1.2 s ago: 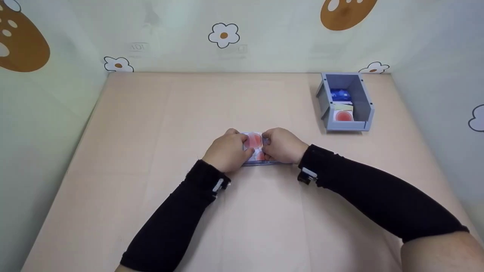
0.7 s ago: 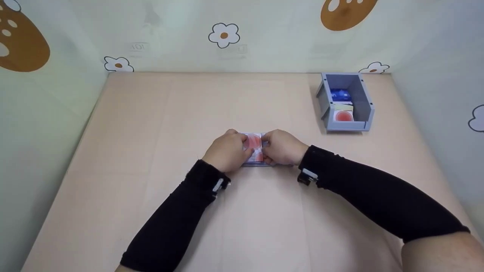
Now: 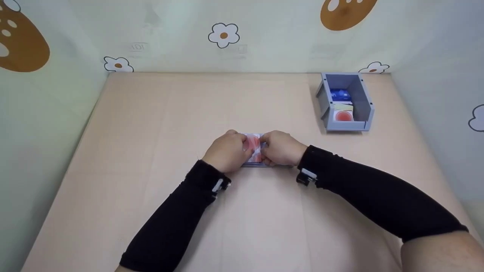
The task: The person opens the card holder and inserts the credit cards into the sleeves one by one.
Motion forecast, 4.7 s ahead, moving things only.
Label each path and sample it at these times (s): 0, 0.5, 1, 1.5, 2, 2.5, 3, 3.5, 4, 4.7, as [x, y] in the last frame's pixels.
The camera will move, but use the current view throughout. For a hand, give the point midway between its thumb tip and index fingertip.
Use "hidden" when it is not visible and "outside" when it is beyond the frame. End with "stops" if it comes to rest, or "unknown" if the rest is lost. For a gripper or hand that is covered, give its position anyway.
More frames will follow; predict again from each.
left hand: [247, 149] [247, 148] [245, 149] [245, 144] [244, 143] [244, 142] [243, 140] [243, 139] [245, 137] [252, 134]
right hand: [257, 151] [257, 153] [263, 143] [279, 137] [285, 140] [285, 148] [285, 147] stops

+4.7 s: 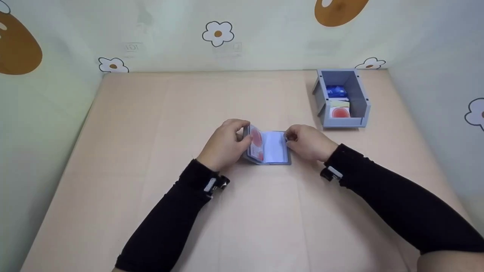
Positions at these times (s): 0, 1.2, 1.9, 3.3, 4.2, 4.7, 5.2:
left hand: [248, 132] [265, 143] [265, 153] [270, 161] stops

